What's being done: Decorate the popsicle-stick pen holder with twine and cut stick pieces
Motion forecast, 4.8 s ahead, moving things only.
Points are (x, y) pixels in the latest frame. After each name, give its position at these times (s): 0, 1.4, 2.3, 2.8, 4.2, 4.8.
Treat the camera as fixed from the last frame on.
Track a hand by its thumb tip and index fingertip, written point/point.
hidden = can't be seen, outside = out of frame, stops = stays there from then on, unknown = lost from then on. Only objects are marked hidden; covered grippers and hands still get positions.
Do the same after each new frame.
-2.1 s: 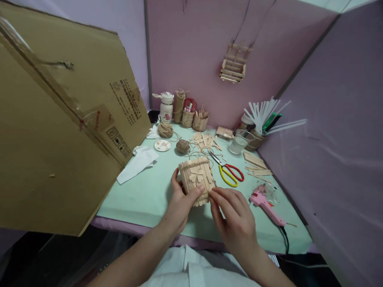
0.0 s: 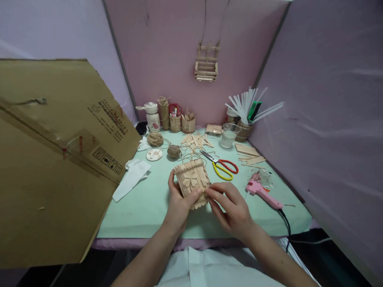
popsicle-stick pen holder: (193, 183) (198, 177) (197, 175) (201, 177) (193, 178) (194, 181)
pink hot glue gun: (261, 191) (261, 191) (261, 191) (261, 191) (265, 188) (251, 204)
left hand: (199, 187)/(175, 170) (197, 184)/(185, 168) (196, 181)/(181, 169) (199, 180)/(193, 171) (193, 181)/(183, 174) (193, 185)/(180, 175)
right hand: (214, 201)/(205, 191) (215, 200)/(209, 185) (229, 186)/(225, 184) (223, 187)/(208, 183) (268, 193)/(261, 200) (261, 229)/(243, 206)

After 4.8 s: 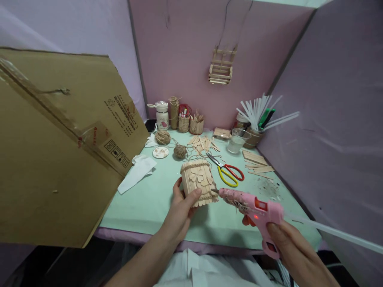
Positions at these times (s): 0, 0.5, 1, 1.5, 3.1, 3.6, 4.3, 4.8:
popsicle-stick pen holder: (199, 183) (199, 183) (199, 183) (198, 183) (193, 179) (203, 184) (204, 187) (208, 188)
pink hot glue gun: (259, 213) (257, 212) (257, 211) (255, 211) (263, 203) (261, 206) (303, 208) (303, 208)
left hand: (198, 187)/(185, 175) (200, 187)/(184, 175) (198, 187)/(183, 176) (199, 187)/(184, 176) (194, 183)/(179, 173) (204, 189)/(187, 175) (208, 193)/(188, 177) (206, 190)/(195, 179)
right hand: (268, 241)/(250, 214) (269, 250)/(253, 218) (266, 221)/(249, 222) (265, 223)/(251, 221) (263, 207)/(264, 205) (256, 202)/(253, 195) (220, 194)/(218, 195) (233, 197)/(222, 192)

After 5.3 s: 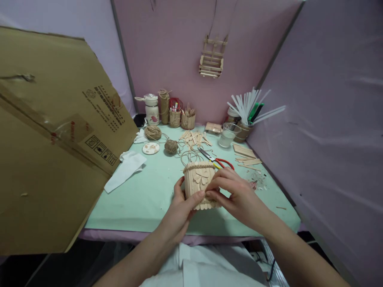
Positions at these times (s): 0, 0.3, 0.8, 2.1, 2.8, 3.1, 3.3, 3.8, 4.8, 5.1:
popsicle-stick pen holder: (200, 185) (202, 185) (204, 186) (200, 180) (189, 151) (190, 152) (190, 152) (190, 152) (188, 152) (185, 151)
left hand: (202, 188)/(187, 175) (201, 186)/(188, 175) (202, 188)/(191, 176) (197, 185)/(187, 169) (191, 168)/(178, 142) (192, 170)/(176, 142) (192, 169)/(176, 142) (189, 170)/(177, 142) (188, 168)/(179, 143) (182, 162)/(179, 143)
right hand: (209, 191)/(209, 196) (226, 187)/(214, 185) (229, 199)/(212, 194) (232, 200)/(215, 189) (200, 170)/(208, 143) (199, 171)/(209, 143) (201, 172)/(210, 142) (199, 170)/(210, 141) (195, 167)/(208, 142) (204, 163)/(216, 142)

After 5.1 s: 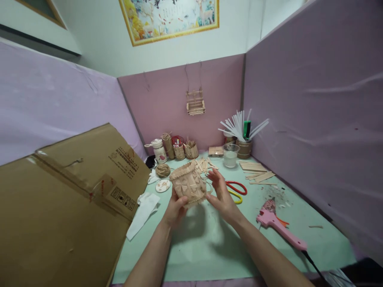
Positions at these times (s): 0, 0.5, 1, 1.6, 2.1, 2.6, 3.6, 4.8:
popsicle-stick pen holder: (189, 184) (187, 186) (197, 181) (203, 177) (196, 185) (190, 191) (185, 189) (154, 193)
left hand: (188, 196)/(184, 177) (179, 197)/(186, 181) (179, 190)/(182, 176) (175, 184)/(167, 178) (187, 187)/(174, 175) (185, 185)/(177, 179) (169, 185)/(178, 178) (136, 189)/(154, 177)
right hand: (207, 192)/(213, 169) (197, 212)/(209, 175) (204, 199)/(216, 172) (203, 194)/(222, 172) (196, 204)/(213, 176) (198, 196)/(196, 194) (247, 197)/(248, 189) (220, 205)/(217, 191)

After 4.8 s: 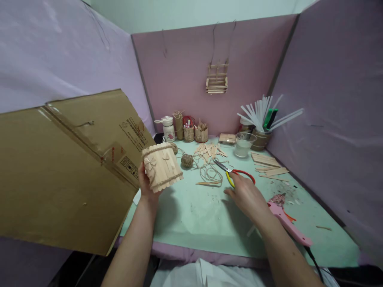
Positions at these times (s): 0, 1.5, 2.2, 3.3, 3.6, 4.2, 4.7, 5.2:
popsicle-stick pen holder: (162, 167) (187, 185) stops
loose strand of twine: (209, 173) (212, 170) (208, 166) (215, 151) (214, 154) (213, 155) (214, 155) (211, 169)
left hand: (145, 160)/(163, 152) (160, 171)/(162, 157) (169, 177)/(170, 167) (218, 139)/(219, 141) (214, 137)/(215, 141) (211, 125)/(212, 134) (223, 140)/(222, 134) (178, 198)/(165, 160)
right hand: (226, 189)/(225, 176) (220, 168)/(220, 164) (213, 154)/(214, 151) (229, 119)/(226, 120) (217, 131)/(222, 132) (219, 134)/(219, 132) (225, 118)/(220, 121) (228, 162)/(227, 165)

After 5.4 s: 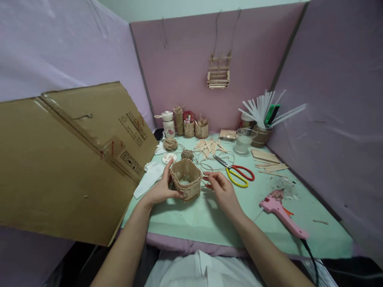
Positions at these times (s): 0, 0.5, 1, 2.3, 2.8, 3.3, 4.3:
popsicle-stick pen holder: (186, 179) (192, 173) (191, 171) (189, 172) (189, 171) (189, 164) (187, 168)
loose strand of twine: (207, 166) (211, 160) (209, 170) (204, 180) (201, 180) (208, 179) (204, 180)
left hand: (183, 196)/(173, 158) (183, 172)/(183, 162) (186, 172)/(182, 165) (189, 177)/(177, 166) (190, 175)/(178, 166) (189, 168)/(176, 154) (200, 191)/(200, 193)
right hand: (210, 176)/(208, 179) (213, 168)/(210, 170) (206, 184)/(201, 179) (200, 183)/(201, 187) (201, 185)/(196, 182) (211, 175)/(213, 174) (198, 195)/(204, 190)

